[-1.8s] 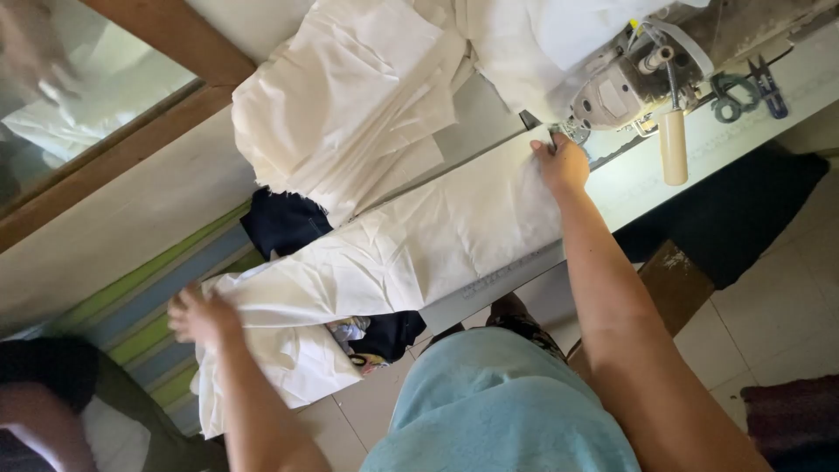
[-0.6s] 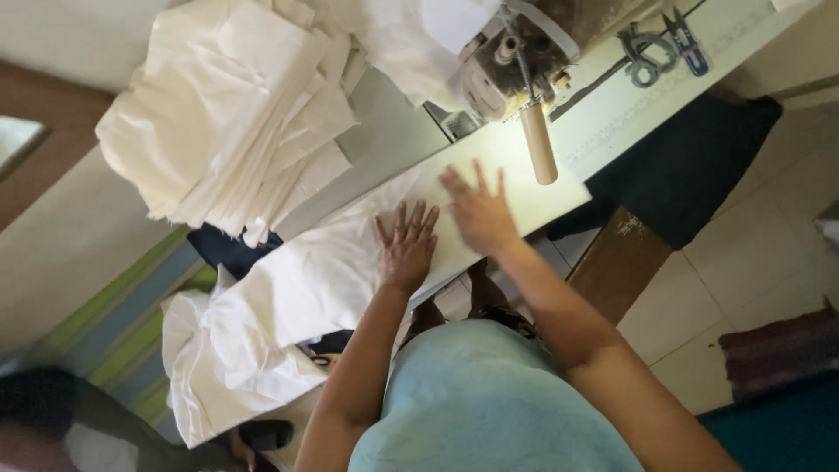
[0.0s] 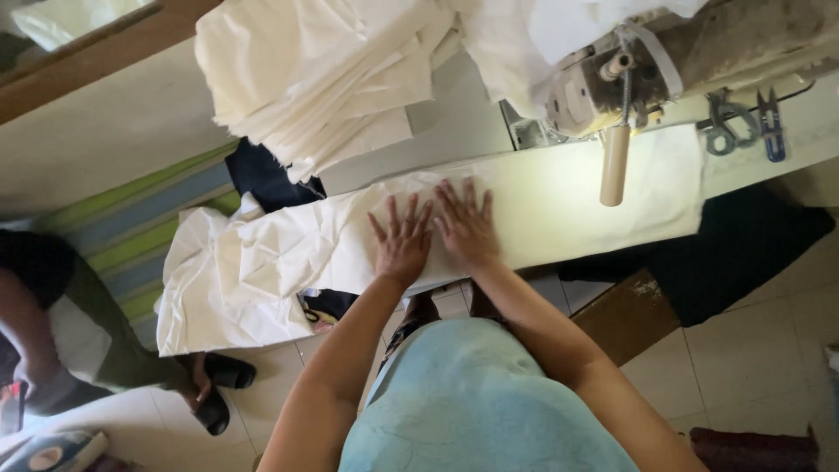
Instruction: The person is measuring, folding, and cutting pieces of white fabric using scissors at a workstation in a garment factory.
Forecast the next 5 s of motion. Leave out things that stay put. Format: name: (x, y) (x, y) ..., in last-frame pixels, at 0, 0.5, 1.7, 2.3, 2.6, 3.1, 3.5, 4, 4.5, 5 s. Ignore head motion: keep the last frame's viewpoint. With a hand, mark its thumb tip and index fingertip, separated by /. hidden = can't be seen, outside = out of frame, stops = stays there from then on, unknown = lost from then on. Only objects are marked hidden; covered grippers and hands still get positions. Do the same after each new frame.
long white fabric strip: (393, 236) (429, 230) (458, 219) (453, 233) (449, 239) (446, 244) (448, 244) (454, 235) (430, 245) (418, 252)
left hand: (431, 234)/(432, 203) (396, 261)/(399, 247) (356, 196)/(343, 184) (359, 239)/(358, 240) (363, 240)/(361, 231) (362, 251)/(361, 253) (358, 231)/(352, 238) (381, 217)/(374, 214) (368, 248)/(370, 251) (230, 305)/(232, 294)
right hand: (434, 220)/(433, 188) (563, 188)/(566, 164) (569, 188)/(572, 161) (566, 189)/(570, 165) (560, 177)/(556, 154) (524, 193)/(534, 191) (523, 182)/(533, 180) (556, 179)/(568, 152) (527, 193)/(541, 163) (532, 190)/(540, 163)

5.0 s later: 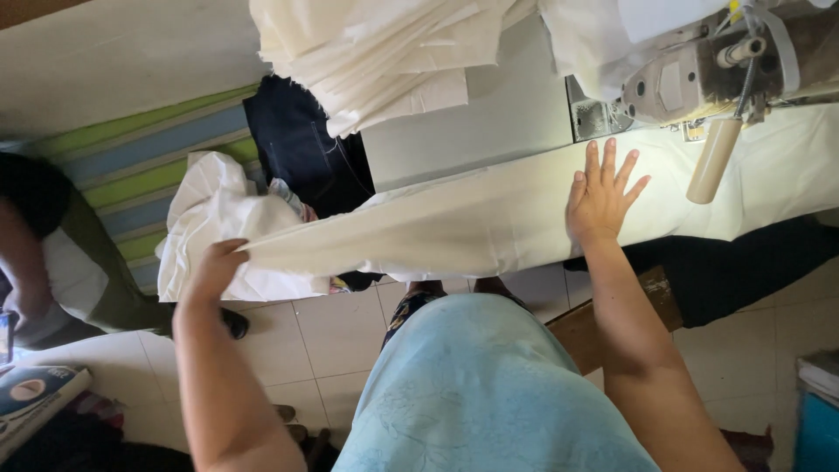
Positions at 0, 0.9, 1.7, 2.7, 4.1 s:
long white fabric strip: (452, 223) (459, 206) (457, 203) (410, 215) (399, 221)
left hand: (247, 255)/(249, 244) (451, 197)/(462, 171) (442, 242)/(442, 208) (278, 247)/(291, 232) (472, 214)/(471, 181)
right hand: (580, 172)/(593, 144) (505, 169)/(521, 138) (585, 234)/(620, 197) (592, 246)/(564, 229) (588, 208)/(603, 168)

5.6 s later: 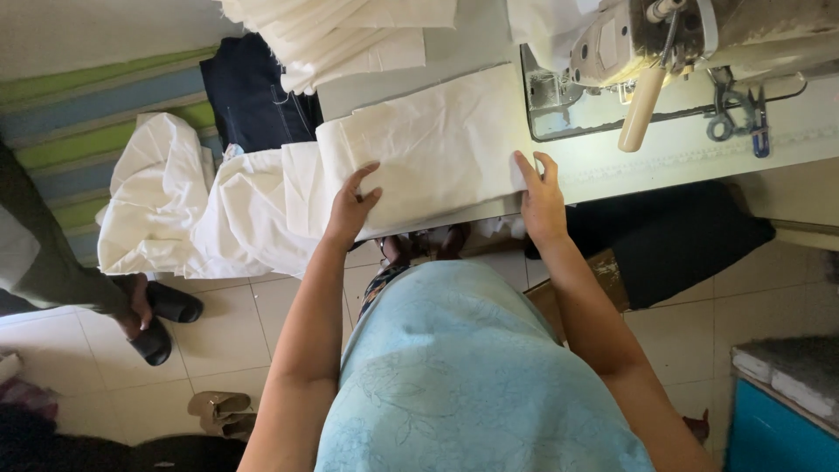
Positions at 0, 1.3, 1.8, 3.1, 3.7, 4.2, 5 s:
long white fabric strip: (361, 170) (339, 158) (362, 150) (343, 158) (369, 162) (447, 153) (370, 169)
large gray-handled scissors: (725, 105) (725, 105) (725, 105) (725, 105) (725, 105) (725, 105) (623, 227)
left hand: (383, 191)/(376, 167) (355, 178)/(354, 148) (354, 181)/(355, 148) (387, 156)/(389, 126) (415, 150)/(411, 117) (467, 156)/(464, 118) (412, 166)/(418, 132)
right hand: (533, 187)/(517, 153) (507, 181)/(489, 147) (523, 174)/(508, 166) (512, 169)/(519, 158) (480, 132)/(483, 99) (685, 119)/(675, 108) (614, 271)/(605, 283)

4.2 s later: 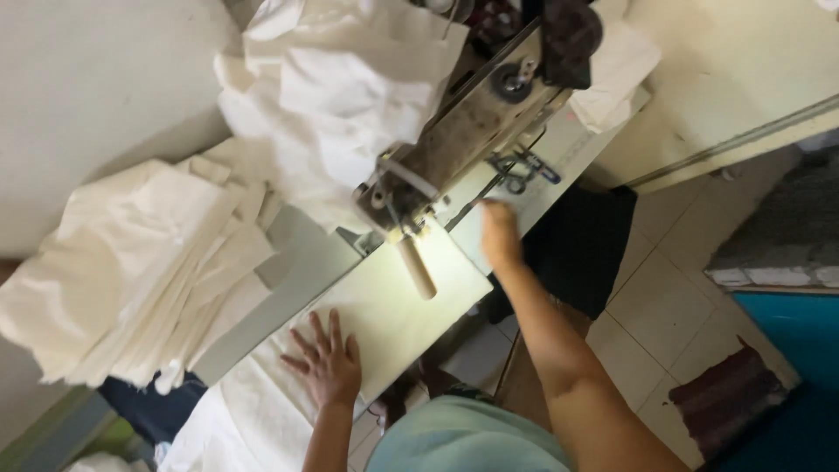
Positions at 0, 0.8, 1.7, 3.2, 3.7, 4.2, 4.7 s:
long white fabric strip: (334, 347) (272, 415) (249, 453) outside outside outside outside
large gray-handled scissors: (509, 172) (499, 318) (417, 446) (383, 436) (368, 422) (354, 410) (343, 397)
left hand: (353, 337)/(331, 310) (314, 377)/(300, 348) (333, 391)/(320, 364) (335, 394)/(315, 366) (338, 396)/(308, 368) stops
right hand: (484, 206)/(474, 201) (521, 356)/(525, 365) outside (392, 471)/(413, 471) (380, 458)/(402, 458) (365, 447)/(388, 445) (355, 429)/(373, 428)

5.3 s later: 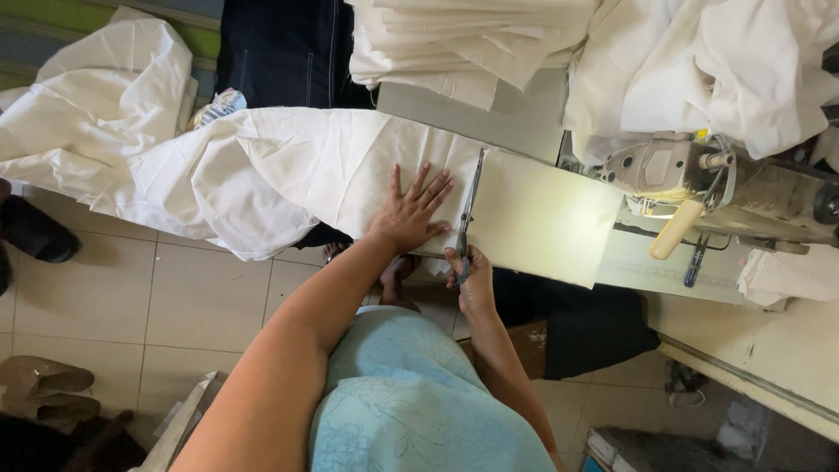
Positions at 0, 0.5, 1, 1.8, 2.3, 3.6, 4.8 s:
long white fabric strip: (334, 170) (330, 170) (203, 161) (219, 156) stops
folded white fabric piece: hidden (548, 221) (548, 221) (498, 201) (496, 201) (500, 200) (492, 199)
large gray-handled scissors: (465, 218) (471, 207) (521, 284) (512, 331) (469, 323) (486, 313) (511, 301)
left hand: (450, 229)/(455, 182) (447, 229)/(451, 184) (383, 173)/(377, 148) (476, 275)/(500, 241) (487, 237)/(500, 213) (485, 239)/(505, 222) (502, 236)/(518, 209)
right hand: (447, 244)/(455, 261) (451, 232)/(460, 247) (496, 312)/(505, 324) (502, 383)/(483, 367) (459, 368)/(472, 351) (509, 363)/(463, 343) (520, 336)/(485, 333)

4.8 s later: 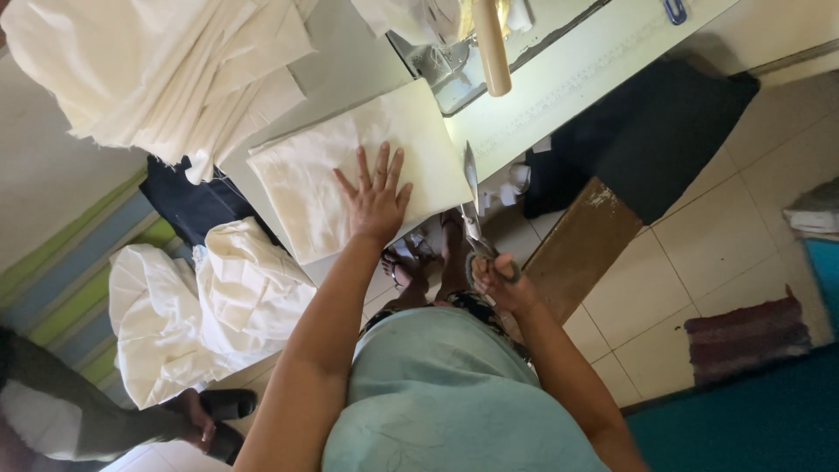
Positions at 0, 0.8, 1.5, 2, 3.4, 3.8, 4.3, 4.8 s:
folded white fabric piece: (362, 170) (362, 182) (363, 188) (364, 190) (364, 194) (365, 202) (371, 146) (358, 135)
large gray-handled scissors: (475, 226) (472, 215) (464, 191) (466, 191) (465, 199) (467, 189) (531, 163) (559, 86)
left hand: (410, 185)/(401, 150) (413, 199)/(405, 162) (411, 204)/(406, 168) (411, 206)/(406, 170) (410, 214)/(402, 176) (410, 222)/(403, 184) (388, 173)/(403, 138) (413, 150)/(399, 125)
right hand: (504, 251)/(479, 270) (502, 237)/(469, 256) (486, 217)/(466, 233) (499, 217)/(465, 239) (502, 223)/(470, 248) (486, 217)/(472, 231) (511, 214)/(531, 216) (532, 135)/(556, 134)

